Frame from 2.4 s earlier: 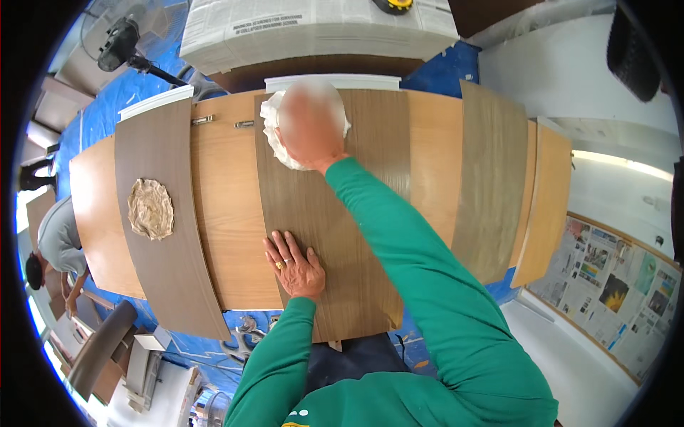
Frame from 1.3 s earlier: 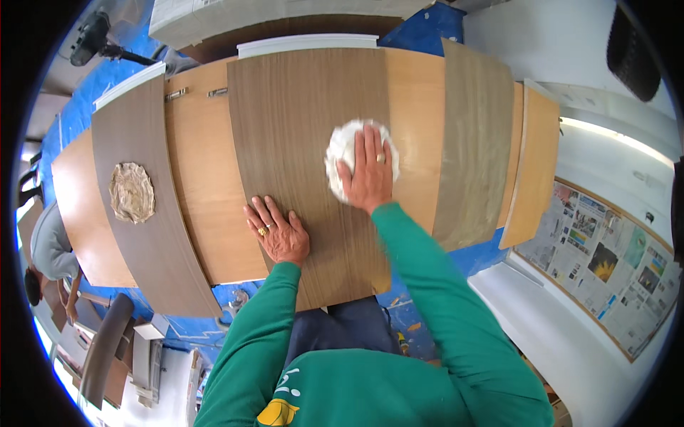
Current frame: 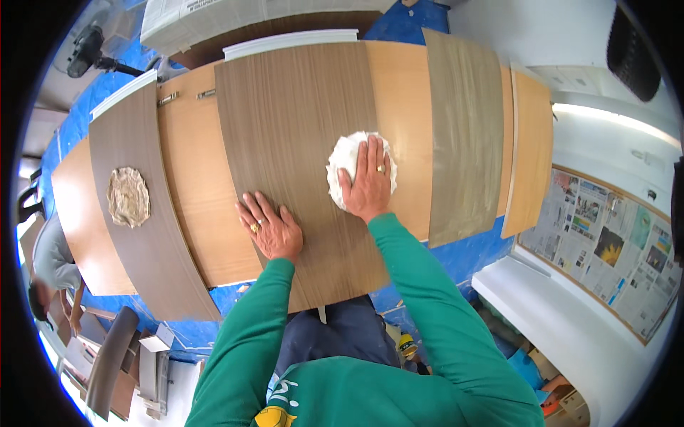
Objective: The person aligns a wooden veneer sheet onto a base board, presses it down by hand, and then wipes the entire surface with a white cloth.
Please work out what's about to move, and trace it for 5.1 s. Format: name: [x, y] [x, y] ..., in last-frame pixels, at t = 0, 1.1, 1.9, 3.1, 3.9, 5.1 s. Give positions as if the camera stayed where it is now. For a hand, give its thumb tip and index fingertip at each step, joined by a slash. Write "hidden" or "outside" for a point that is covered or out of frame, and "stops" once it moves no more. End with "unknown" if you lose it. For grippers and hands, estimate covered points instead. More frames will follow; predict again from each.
white cloth: [361, 172] [335, 277] [269, 85] [328, 205] [333, 201] [333, 201]
left hand: [282, 209]/[255, 194] [272, 215]/[248, 199] [294, 301]/[295, 299] [317, 246]/[294, 232] [323, 247]/[302, 232] [322, 249]/[301, 233]
right hand: [341, 172]/[366, 144] [317, 295]/[321, 270] [241, 93]/[247, 62] [278, 199]/[275, 185] [257, 202]/[258, 200] [252, 176]/[255, 173]

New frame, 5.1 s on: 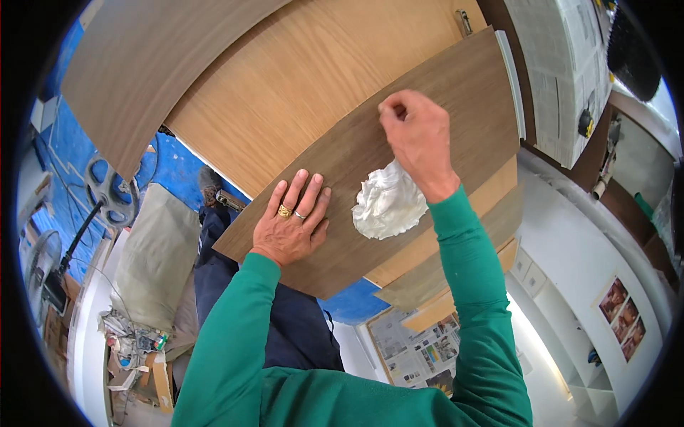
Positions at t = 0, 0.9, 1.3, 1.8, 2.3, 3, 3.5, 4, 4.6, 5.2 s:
white cloth: [391, 200] [395, 150] [398, 146] [396, 153] [410, 145] [426, 119] [419, 129] [391, 147] [381, 161] [422, 153]
right hand: [390, 107]/[393, 108] [379, 127]/[378, 114] [377, 132]/[369, 120] [382, 133]/[373, 119] [391, 125]/[386, 109] [406, 100]/[399, 87] [404, 103]/[399, 91] [371, 126]/[365, 113] [346, 165]/[356, 125] [389, 140]/[425, 111]

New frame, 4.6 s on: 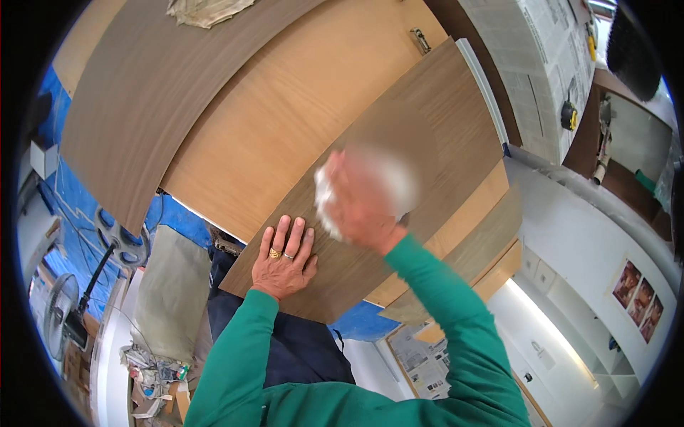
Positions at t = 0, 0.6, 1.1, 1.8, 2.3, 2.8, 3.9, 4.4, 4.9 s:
white cloth: [361, 192] [411, 194] [335, 309] [282, 299] [423, 191] [451, 116] [422, 236] [496, 182] [380, 321]
left hand: [311, 258]/[310, 231] [306, 252]/[303, 222] [224, 252]/[207, 230] [245, 262]/[246, 250] [221, 277]/[226, 269] [230, 273]/[233, 271] [316, 238]/[311, 202] [296, 241]/[295, 204] [305, 226]/[306, 192]
right hand: [327, 202]/[330, 163] [367, 171]/[398, 137] [322, 269]/[358, 256] [274, 263]/[272, 236] [356, 133]/[384, 106] [417, 73]/[443, 60] [388, 199]/[421, 183] [474, 132]/[499, 139] [332, 274]/[369, 264]

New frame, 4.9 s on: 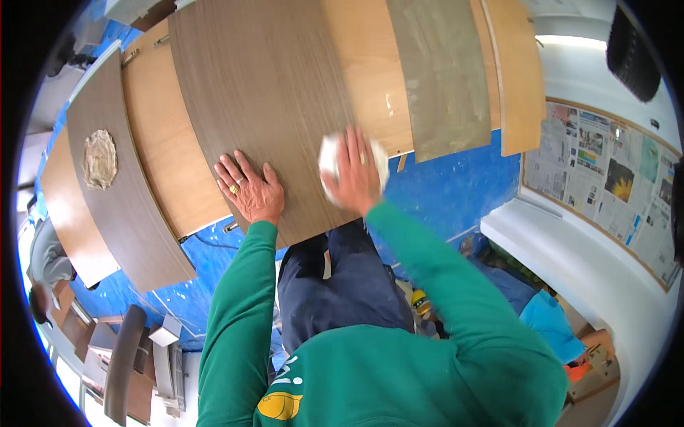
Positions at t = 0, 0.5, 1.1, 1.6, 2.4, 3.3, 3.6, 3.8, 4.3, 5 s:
white cloth: [353, 169] [339, 106] [314, 5] [215, 25] [288, 221] [396, 129] [407, 136] stops
wide brown veneer panel with white edge: [273, 112] [273, 112] [273, 112] [273, 112] [273, 112] [267, 108] [272, 117] [280, 116] [290, 113] [261, 97]
left hand: [266, 166]/[235, 152] [269, 176]/[237, 162] [279, 183]/[244, 167] [285, 178]/[253, 162] [261, 242]/[242, 237] [272, 232]/[271, 227] [272, 253]/[270, 243] [279, 261]/[271, 236] [286, 258]/[276, 234] [280, 245]/[278, 231]
right hand: [324, 173]/[343, 137] [308, 103]/[327, 72] outside [190, 47]/[183, 22] [277, 243]/[255, 233] [357, 154]/[373, 131] [356, 109]/[357, 123] [363, 82]/[356, 85] [354, 69]/[356, 82] [113, 180]/[97, 155]

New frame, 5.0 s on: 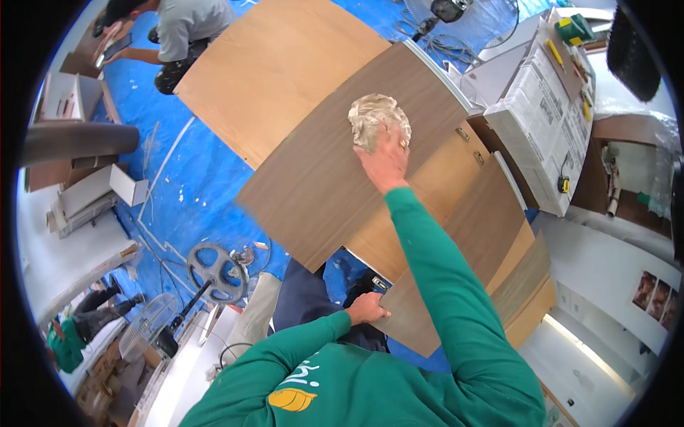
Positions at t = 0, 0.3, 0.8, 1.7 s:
stained beige rag: [378, 122] [364, 123] [503, 276] hidden
wide brown veneer panel with white edge: [465, 256] [467, 250] [454, 248] [438, 252]
left hand: [389, 315]/[384, 304] [383, 306]/[381, 295] [372, 282]/[360, 278] [390, 327]/[383, 309]
right hand: [361, 147]/[382, 121] [363, 138]/[367, 131] [507, 279]/[510, 271] [485, 257]/[477, 246]

